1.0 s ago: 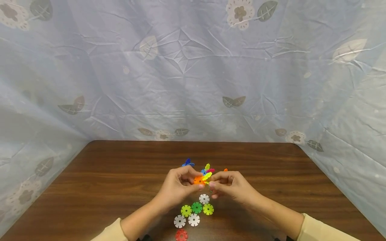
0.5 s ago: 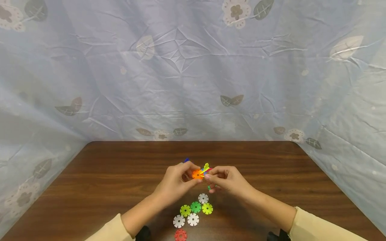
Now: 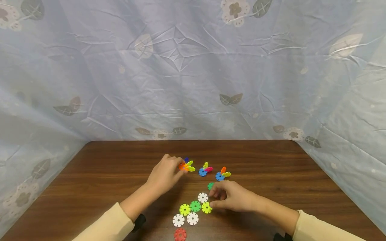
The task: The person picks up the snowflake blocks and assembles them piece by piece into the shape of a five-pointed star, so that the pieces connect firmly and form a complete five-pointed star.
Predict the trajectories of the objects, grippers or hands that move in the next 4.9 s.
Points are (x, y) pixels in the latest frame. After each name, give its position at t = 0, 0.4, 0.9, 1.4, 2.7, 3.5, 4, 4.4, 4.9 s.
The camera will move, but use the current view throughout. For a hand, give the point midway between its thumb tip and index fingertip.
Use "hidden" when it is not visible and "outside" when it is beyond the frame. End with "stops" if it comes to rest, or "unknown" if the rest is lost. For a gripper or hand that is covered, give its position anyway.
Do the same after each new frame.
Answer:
orange and lime snowflake block cluster: (187, 167) (183, 174) (183, 174) (181, 171) stops
lime snowflake block: (207, 208) (207, 208) (209, 209) (211, 194) (211, 187) (209, 191) (206, 191) (193, 172) (193, 166)
white snowflake block: (179, 220) (179, 220) (179, 220) (179, 220) (200, 188) (199, 191) (197, 190) (186, 175) (187, 172)
bright green snowflake block: (195, 206) (195, 206) (195, 206) (195, 206) (195, 206) (195, 206) (195, 206) (195, 206) (187, 207)
left hand: (185, 169) (180, 177) (177, 176) (179, 215) (199, 189) (199, 191) (198, 191) (186, 176) (188, 170)
right hand: (209, 199) (205, 208) (206, 209) (208, 194) (208, 188) (207, 192) (203, 191) (201, 203) (190, 220)

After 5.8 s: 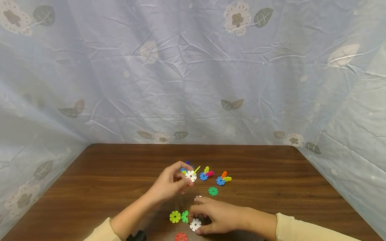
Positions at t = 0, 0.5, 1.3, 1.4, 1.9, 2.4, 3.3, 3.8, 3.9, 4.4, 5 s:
lime snowflake block: (197, 169) (197, 169) (196, 170) (196, 170) (200, 176) (205, 179) (203, 173) (195, 173) (193, 170) (190, 167) (193, 171)
white snowflake block: (191, 176) (191, 177) (191, 177) (191, 177) (195, 182) (198, 185) (196, 180) (188, 176) (186, 174) (186, 174) (190, 177)
white snowflake block: (195, 225) (197, 225) (195, 224) (197, 223) (210, 182) (209, 183) (204, 179) (195, 179) (193, 176) (193, 172) (197, 175)
white snowflake block: (198, 198) (198, 198) (198, 198) (198, 198) (198, 198) (198, 198) (198, 198) (198, 198) (198, 198) (199, 200) (207, 192)
left hand: (191, 174) (191, 174) (191, 175) (191, 175) (195, 181) (199, 184) (198, 179) (188, 174) (185, 173) (184, 173) (188, 175)
right hand: (193, 227) (194, 227) (193, 224) (194, 223) (206, 184) (206, 184) (202, 181) (202, 179) (201, 181) (198, 200) (206, 193)

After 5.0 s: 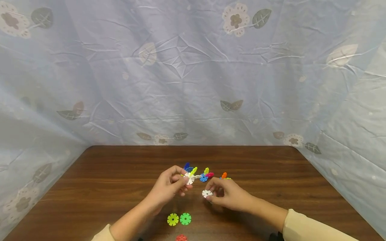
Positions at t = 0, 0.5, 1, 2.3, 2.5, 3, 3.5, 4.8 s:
lime snowflake block: (193, 172) (199, 175) (200, 177) (197, 169) (197, 167) (197, 167) (188, 165) (187, 166)
white snowflake block: (189, 178) (194, 181) (195, 183) (191, 173) (190, 172) (190, 172) (180, 169) (180, 170)
white snowflake block: (197, 177) (202, 180) (203, 182) (198, 175) (196, 174) (192, 173) (188, 172) (187, 173)
white snowflake block: (207, 193) (213, 180) (212, 181) (206, 177) (206, 175) (206, 176) (196, 175) (195, 176)
left hand: (188, 177) (193, 179) (194, 180) (199, 168) (199, 167) (199, 168) (190, 166) (188, 167)
right hand: (206, 194) (211, 181) (210, 184) (204, 178) (203, 178) (204, 178) (230, 175) (220, 174)

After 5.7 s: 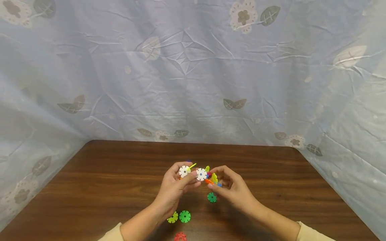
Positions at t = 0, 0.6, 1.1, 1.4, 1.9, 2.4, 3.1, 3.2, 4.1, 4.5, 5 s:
lime snowflake block: (192, 166) (190, 166) (188, 164) (187, 163) (187, 165) (191, 152) (188, 151) (188, 151) (186, 150) (188, 153) (197, 155)
white snowflake block: (185, 171) (184, 172) (182, 170) (181, 169) (180, 170) (183, 156) (180, 153) (180, 153) (178, 150) (180, 153) (188, 153)
white snowflake block: hidden hidden (190, 171) (189, 170) (188, 171) (191, 158) (186, 157) (187, 157) (184, 156) (186, 159) (193, 161)
white snowflake block: (201, 174) (201, 172) (198, 171) (197, 170) (196, 172) (199, 160) (193, 160) (193, 161) (190, 161) (191, 164) (197, 167)
blue, orange and lime snowflake block cluster: (213, 180) (211, 179) (207, 179) (206, 179) (204, 180) (206, 172) (200, 174) (200, 174) (196, 175) (195, 178) (196, 181)
dark green snowflake block: (212, 197) (212, 197) (212, 197) (212, 197) (212, 197) (212, 197) (212, 197) (212, 197) (212, 197) (214, 192) (212, 176)
left hand: (194, 168) (194, 167) (193, 167) (192, 167) (192, 166) (195, 165) (201, 170) (201, 170) (195, 171) (195, 174) (198, 180)
right hand: (208, 180) (206, 177) (204, 173) (203, 173) (201, 175) (203, 165) (200, 171) (200, 172) (210, 197) (212, 193) (212, 176)

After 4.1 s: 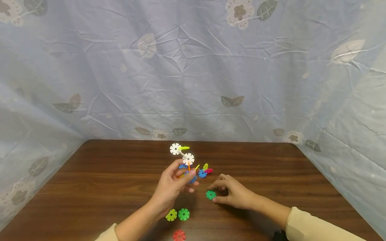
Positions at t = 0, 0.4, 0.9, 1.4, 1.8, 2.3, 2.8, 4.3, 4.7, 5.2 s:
lime snowflake block: (184, 148) (186, 151) (195, 153) (195, 155) (196, 154) (195, 146) (175, 146) (178, 148) (185, 150) (185, 151)
white snowflake block: (176, 149) (178, 151) (186, 151) (187, 153) (187, 153) (187, 144) (167, 146) (171, 146) (177, 147) (178, 148)
white snowflake block: (182, 154) (184, 157) (191, 159) (192, 160) (192, 159) (191, 151) (172, 151) (175, 153) (181, 154) (181, 156)
white snowflake block: (188, 159) (189, 162) (195, 165) (196, 167) (197, 166) (194, 158) (178, 156) (179, 160) (184, 162) (184, 163)
blue, orange and lime snowflake block cluster: (192, 173) (192, 176) (193, 179) (195, 181) (196, 181) (192, 170) (178, 169) (176, 172) (180, 174) (180, 175)
dark green snowflake block: (211, 194) (212, 190) (210, 174) (209, 172) (209, 173) (203, 165) (189, 161) (189, 167) (193, 170) (193, 171)
left hand: (193, 169) (193, 172) (197, 177) (197, 177) (198, 178) (198, 167) (184, 164) (184, 169) (191, 170) (192, 171)
right hand: (209, 194) (211, 190) (210, 174) (209, 174) (208, 175) (203, 167) (208, 171) (204, 170) (204, 173) (204, 174)

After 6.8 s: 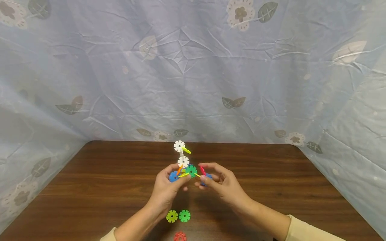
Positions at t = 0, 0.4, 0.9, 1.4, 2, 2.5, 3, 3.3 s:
lime snowflake block: (186, 151) (186, 151) (187, 149) (188, 152) (182, 148) (185, 142) (187, 140) (184, 140)
white snowflake block: (179, 147) (179, 146) (181, 144) (182, 147) (176, 144) (181, 137) (184, 133) (181, 133)
white snowflake block: (182, 154) (181, 154) (181, 151) (182, 154) (176, 151) (180, 144) (181, 140) (178, 140)
white snowflake block: (183, 162) (183, 161) (181, 159) (182, 161) (176, 157) (178, 151) (178, 148) (175, 147)
blue, orange and lime snowflake block cluster: (177, 175) (176, 174) (172, 170) (172, 172) (167, 167) (168, 159) (167, 155) (163, 153)
dark green snowflake block: (191, 171) (190, 171) (187, 170) (187, 173) (181, 167) (181, 162) (179, 160) (174, 159)
blue, pink and lime snowflake block cluster: (204, 175) (202, 175) (198, 176) (197, 181) (191, 175) (191, 171) (187, 171) (183, 171)
left hand: (188, 171) (186, 170) (182, 167) (184, 170) (180, 167) (191, 170) (189, 166) (184, 165)
right hand: (199, 171) (197, 170) (195, 176) (195, 182) (190, 175) (189, 172) (184, 172) (189, 172)

